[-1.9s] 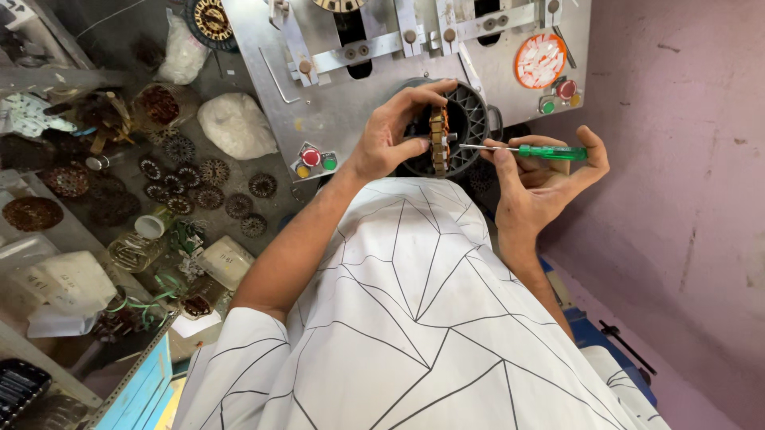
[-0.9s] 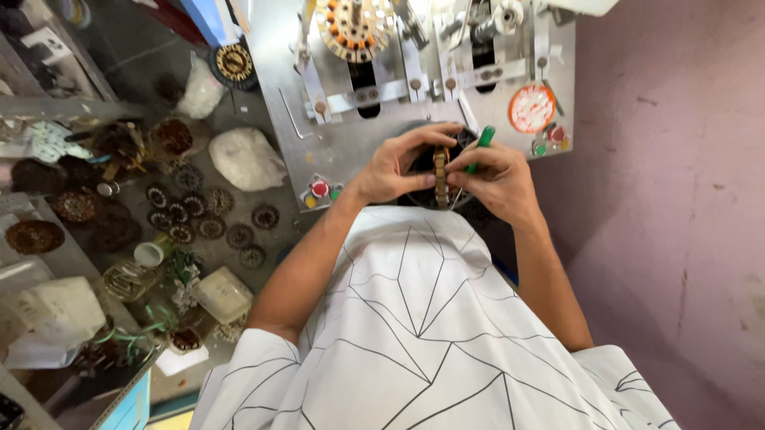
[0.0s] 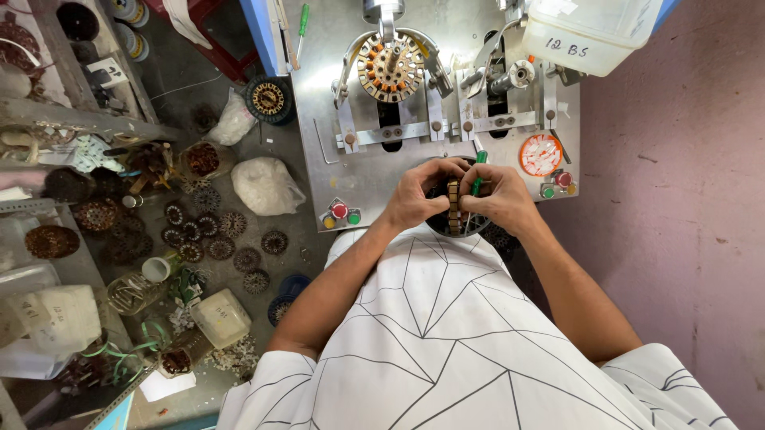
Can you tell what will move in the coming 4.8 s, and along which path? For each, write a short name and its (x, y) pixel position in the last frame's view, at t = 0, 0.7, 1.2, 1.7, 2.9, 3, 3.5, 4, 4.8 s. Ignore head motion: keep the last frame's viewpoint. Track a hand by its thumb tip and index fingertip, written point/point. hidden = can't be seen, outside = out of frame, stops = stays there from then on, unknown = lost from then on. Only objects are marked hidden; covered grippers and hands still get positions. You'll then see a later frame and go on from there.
copper-wound stator with steel shaft: (453, 207) (473, 193) (493, 183) (477, 188) (481, 190) (479, 191) (479, 194) (480, 194) (477, 187)
green-handled screwdriver: (476, 183) (540, 199) (560, 210) (523, 211) (523, 218) (516, 226) (545, 203) (541, 173) (555, 150)
left hand: (449, 200)/(460, 177) (479, 222)/(490, 151) (497, 222)/(505, 145) (465, 190)/(489, 159) (467, 192)/(496, 168) (471, 195)/(495, 171) (469, 192)/(495, 172) (478, 193)/(492, 176) (465, 184)/(492, 165)
right hand: (462, 201)/(463, 192) (530, 197)/(565, 182) (538, 202)/(612, 217) (506, 207)/(560, 211) (502, 212)/(546, 216) (498, 212)/(532, 221) (528, 195)/(570, 200) (519, 178)/(557, 161) (537, 146)/(547, 144)

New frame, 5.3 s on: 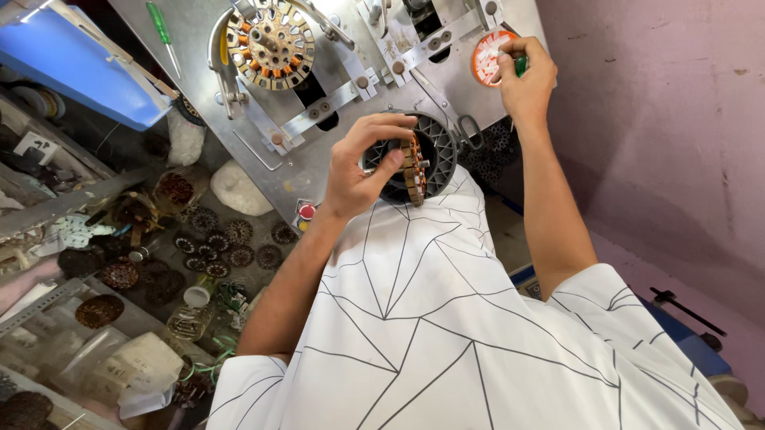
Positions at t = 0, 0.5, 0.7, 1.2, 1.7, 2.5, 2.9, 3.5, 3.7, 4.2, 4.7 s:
copper-wound stator with steel shaft: (412, 166) (420, 168) (415, 177) (420, 199) (414, 170) (420, 176) (419, 178) (424, 181) (423, 183) (413, 187) (394, 187)
green-handled screwdriver: (520, 64) (501, 158) (493, 174) (466, 195) (467, 191) (459, 186) (470, 166) (467, 158) (466, 161) (446, 168) hidden
small white insulation piece: hidden (451, 146) (445, 162) (439, 165) (434, 168) (432, 167) (434, 172) hidden hidden hidden hidden
left hand: (401, 153)/(408, 135) (443, 151)/(439, 141) (438, 168)/(434, 160) (427, 186)/(429, 181) (402, 175)/(419, 138) (415, 170)/(428, 152) (418, 176)/(429, 152) (423, 185)/(433, 154) (413, 186)/(433, 155) (411, 185)/(417, 157) (335, 219)/(313, 203)
right hand: (500, 57)/(502, 51) (456, 147)/(462, 139) (452, 157)/(456, 150) (445, 180)/(443, 175) (439, 173)/(443, 166) (438, 172)/(437, 165) (440, 176)/(438, 161) (448, 176)/(449, 162) (446, 176)/(450, 163) (434, 180)/(436, 169) (446, 115)/(424, 103)

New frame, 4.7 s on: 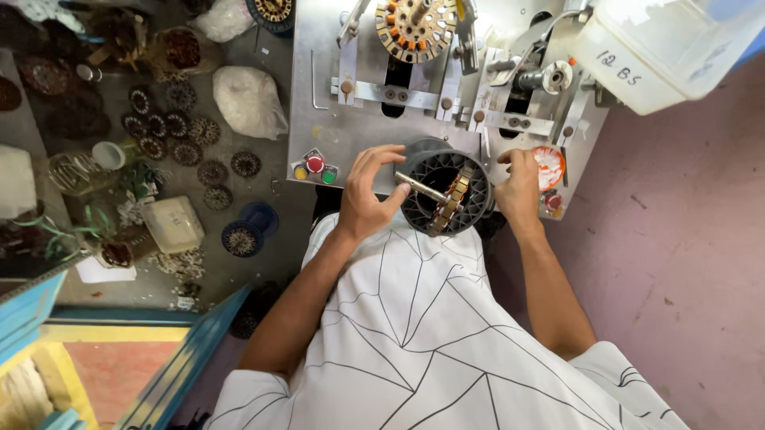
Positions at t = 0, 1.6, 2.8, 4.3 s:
left hand: (403, 187)/(400, 160) outside (404, 153)/(403, 144) (357, 171)/(359, 166)
right hand: (511, 176)/(505, 155) (553, 320)/(545, 328) (421, 174)/(407, 130) (367, 226)/(364, 227)

